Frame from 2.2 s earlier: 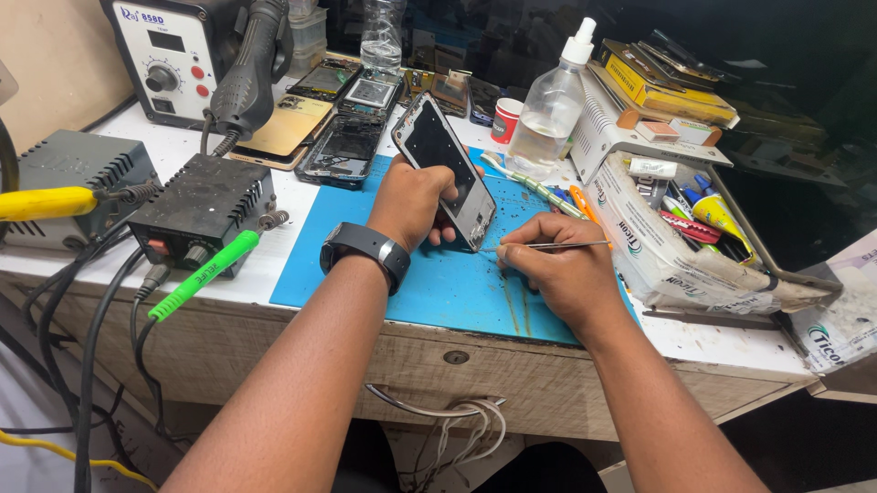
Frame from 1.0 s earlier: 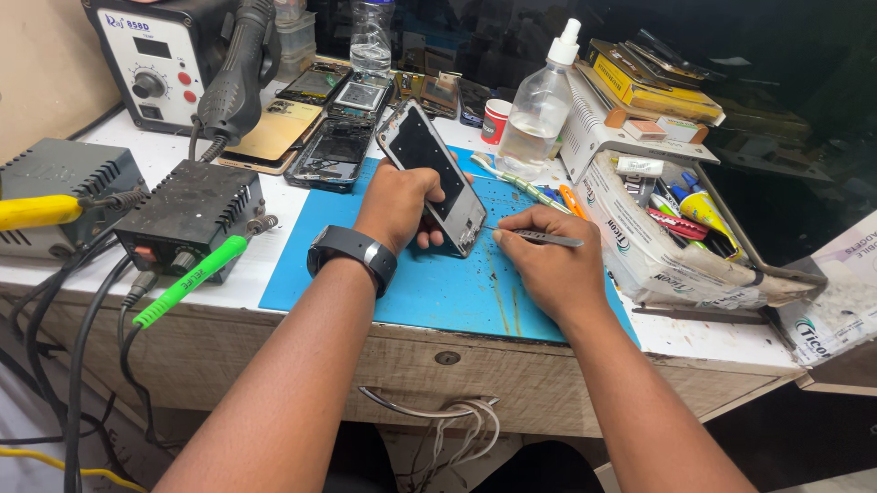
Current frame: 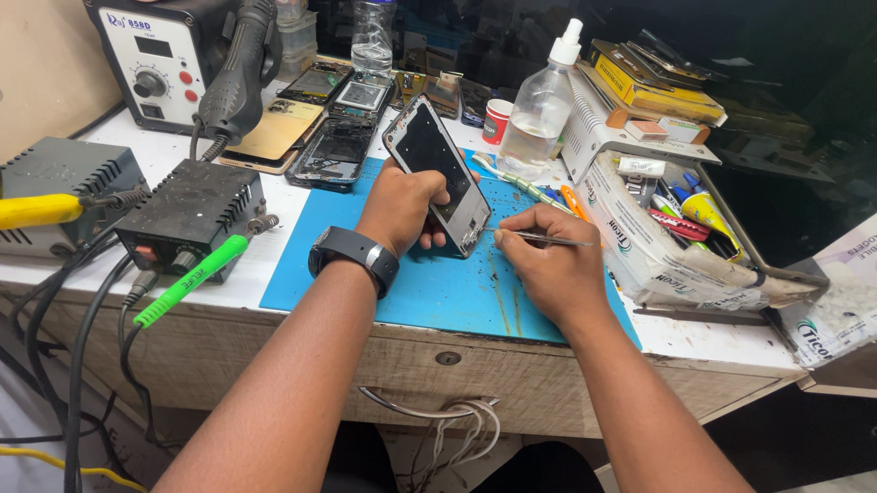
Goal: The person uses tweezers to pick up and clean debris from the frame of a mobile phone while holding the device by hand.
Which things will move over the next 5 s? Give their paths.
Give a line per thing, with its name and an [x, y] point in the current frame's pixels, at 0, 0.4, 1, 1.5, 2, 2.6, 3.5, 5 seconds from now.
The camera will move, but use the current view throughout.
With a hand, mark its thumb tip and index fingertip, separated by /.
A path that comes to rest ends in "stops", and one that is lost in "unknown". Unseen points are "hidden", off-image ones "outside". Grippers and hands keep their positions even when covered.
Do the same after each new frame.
left hand: [440, 191]/[460, 165] [440, 191]/[457, 172] [441, 189]/[458, 172] [440, 190]/[459, 168] [440, 189]/[461, 175] [444, 190]/[467, 175] [445, 187]/[456, 184] [443, 192]/[466, 164]
right hand: [497, 236]/[500, 230] [501, 244]/[498, 243] [504, 240]/[503, 238] [507, 237]/[506, 234] [504, 241]/[504, 233] [492, 256]/[490, 252] stops

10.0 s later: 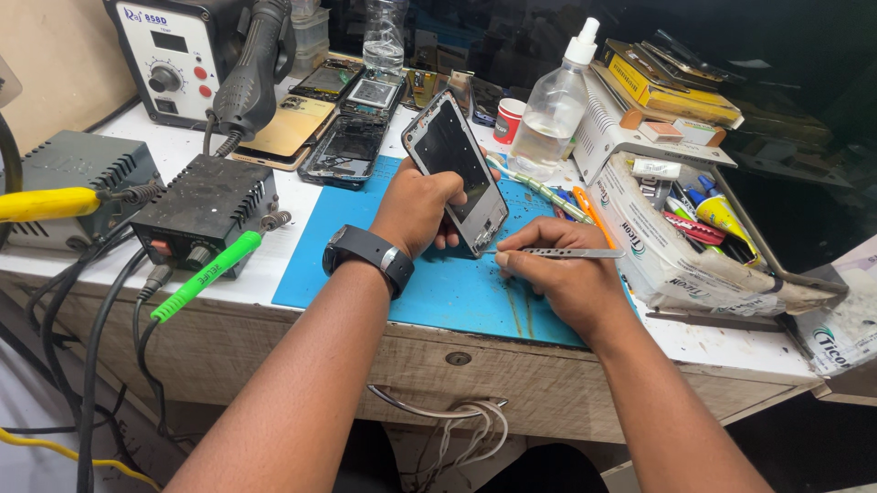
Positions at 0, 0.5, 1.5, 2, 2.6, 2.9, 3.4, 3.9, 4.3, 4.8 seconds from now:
silver and black phone frame: [455, 171] [455, 171] [455, 172] [454, 172] [454, 173] [455, 171] [454, 171] [453, 149] [468, 152] [470, 153]
metal tweezers: [556, 252] [554, 253] [553, 254] [554, 251] [555, 250] [552, 251] [553, 250] [578, 230] [545, 224] [564, 221]
left hand: [456, 191]/[481, 168] [457, 193]/[482, 161] [458, 191]/[479, 170] [458, 190]/[476, 178] [456, 190]/[465, 181] [457, 189]/[479, 169] [455, 191]/[480, 164] [453, 172]/[472, 139] [468, 170]/[486, 178] [470, 171]/[489, 176]
right hand: [501, 259]/[500, 253] [499, 262]/[498, 256] [497, 263]/[496, 257] [501, 261]/[500, 258] [504, 254]/[502, 251] [499, 260]/[499, 256] [501, 257]/[500, 253] [528, 219]/[535, 203] [542, 223]/[544, 206] [549, 215]/[542, 212]

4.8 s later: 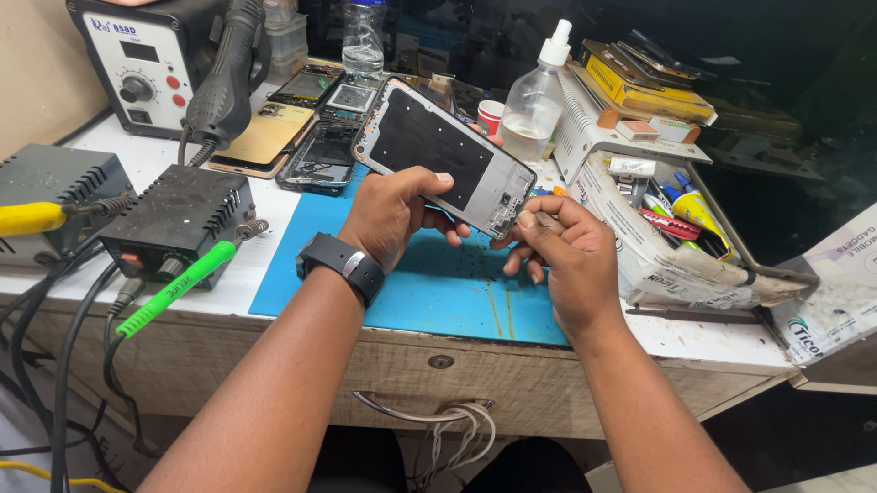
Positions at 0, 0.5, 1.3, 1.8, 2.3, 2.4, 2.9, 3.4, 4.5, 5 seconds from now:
silver and black phone frame: [444, 157] [429, 171] [452, 199] [446, 199] [445, 201] [445, 202] [445, 201] [441, 204] [433, 206] [431, 208]
metal tweezers: [540, 222] [587, 199] [575, 230] [563, 296] [552, 293] [551, 293] [549, 294] [555, 295] [534, 330] [536, 333]
left hand: [444, 175]/[464, 179] [429, 168]/[438, 177] [453, 200]/[456, 206] [451, 213]/[452, 201] [449, 213]/[450, 207] [448, 215]/[449, 205] [450, 214]/[450, 207] [447, 214]/[448, 210] [440, 215]/[444, 210] [440, 216]/[443, 213]
right hand: [524, 216]/[519, 213] [555, 194]/[532, 205] [526, 219]/[529, 207] [517, 299]/[525, 287] [506, 303]/[511, 291] [506, 303]/[511, 289] [505, 303]/[509, 292] [508, 297]/[514, 288] [497, 312]/[506, 309] [496, 314]/[507, 312]

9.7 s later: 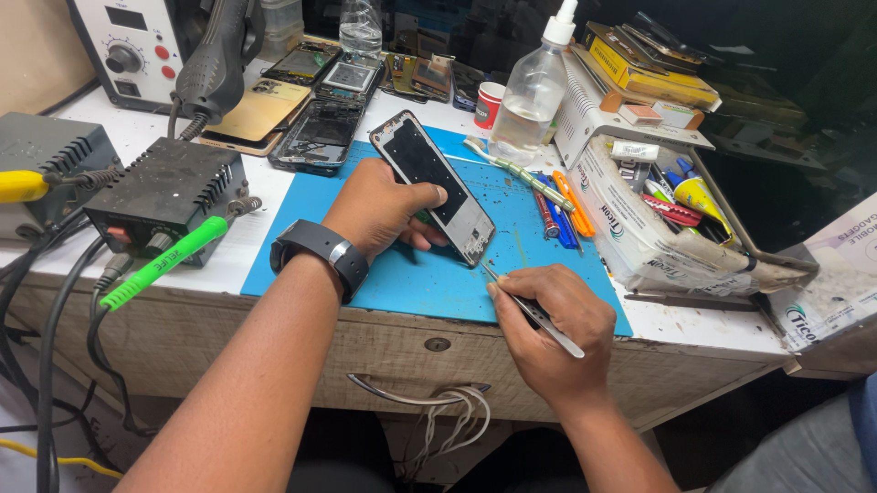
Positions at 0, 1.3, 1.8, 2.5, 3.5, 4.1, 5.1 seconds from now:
metal tweezers: [533, 312] [532, 310] [541, 305] [597, 388] [537, 321] [527, 328] [499, 333]
right hand: [497, 287]/[506, 288] [502, 287]/[510, 285] [505, 280]/[516, 275] [559, 346]/[555, 327] [502, 307]/[525, 312] [491, 310]/[510, 319] [476, 316]/[483, 322]

